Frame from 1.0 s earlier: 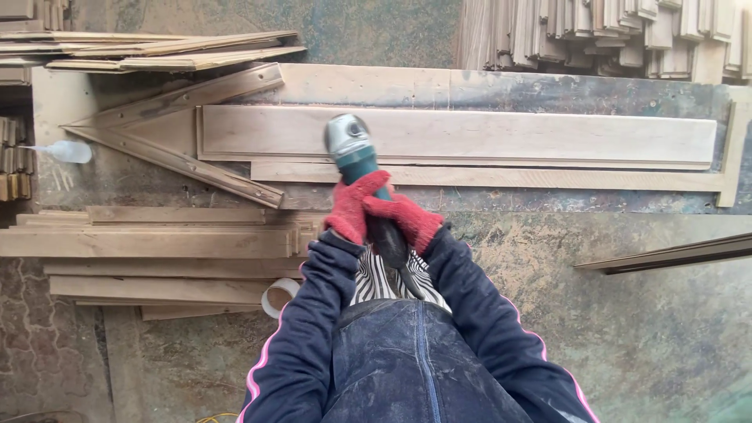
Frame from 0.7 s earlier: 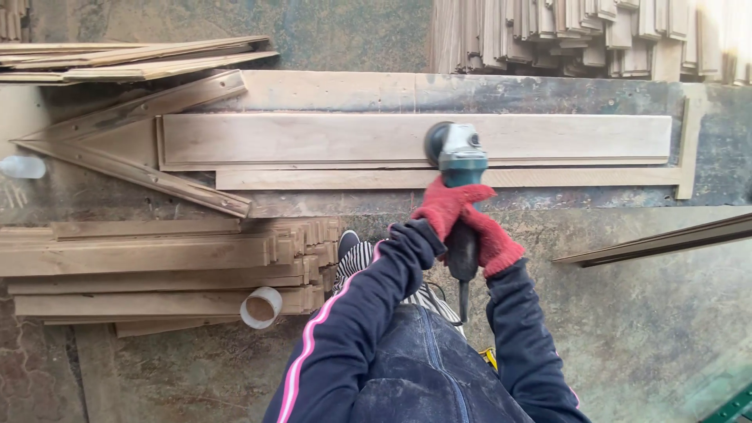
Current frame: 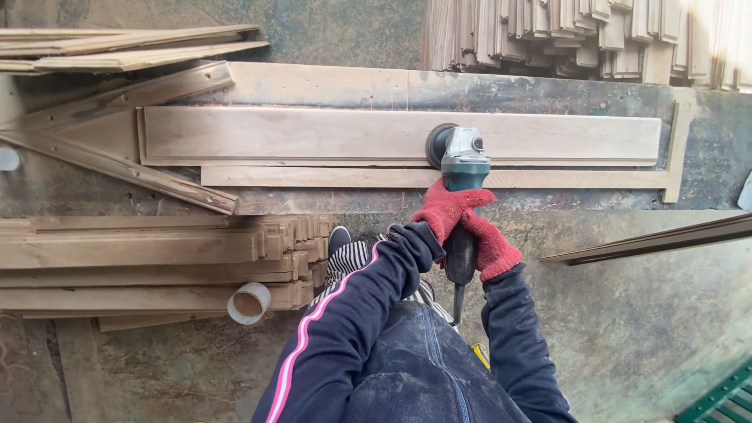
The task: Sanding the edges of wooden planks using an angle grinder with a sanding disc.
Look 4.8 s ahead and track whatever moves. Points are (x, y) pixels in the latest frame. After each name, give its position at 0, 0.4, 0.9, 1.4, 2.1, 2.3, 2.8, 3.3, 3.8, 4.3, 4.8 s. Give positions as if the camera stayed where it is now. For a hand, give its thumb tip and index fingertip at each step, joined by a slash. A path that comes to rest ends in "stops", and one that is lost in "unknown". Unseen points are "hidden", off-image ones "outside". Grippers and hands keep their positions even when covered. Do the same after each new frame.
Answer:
teal angle grinder with sanding disc: (463, 194) (439, 198) (392, 187) (279, 173) (482, 176) (423, 165) (218, 156) (248, 161) (470, 188) (344, 170) (448, 190)
left hand: (485, 196)/(464, 182) (461, 194)/(444, 188) (415, 187)/(397, 175) (300, 162)/(288, 160) (516, 180)/(487, 168) (446, 166)/(426, 156) (246, 141)/(236, 144) (268, 150)/(260, 148) (498, 192)/(473, 176) (376, 163)/(353, 157) (470, 194)/(455, 182)
right hand: (463, 213)/(454, 215) (435, 218)/(433, 221) (390, 209)/(388, 214) (276, 193)/(290, 202) (488, 189)/(472, 193) (430, 182)/(419, 184) (198, 182)/(220, 185) (238, 183)/(253, 188) (470, 202)/(456, 202) (336, 197)/(341, 200) (438, 203)/(432, 210)

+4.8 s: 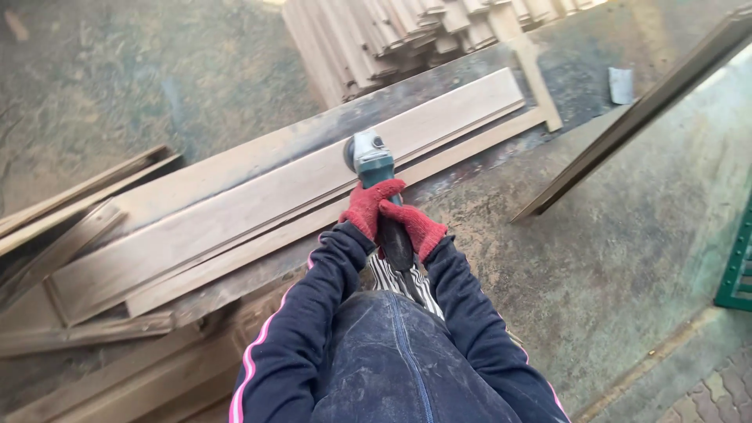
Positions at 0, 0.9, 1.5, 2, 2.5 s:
teal angle grinder with sanding disc: (381, 192) (612, 162) (586, 107) (580, 71) (571, 80)
left hand: (402, 185)/(388, 180) (642, 157)/(627, 153) (575, 148)/(547, 128) (369, 189)/(354, 185) (325, 236)/(322, 233)
right hand: (373, 208)/(376, 216) (606, 203)/(572, 191) (583, 139)/(571, 137) (588, 110)/(554, 116) (585, 127)/(555, 145)

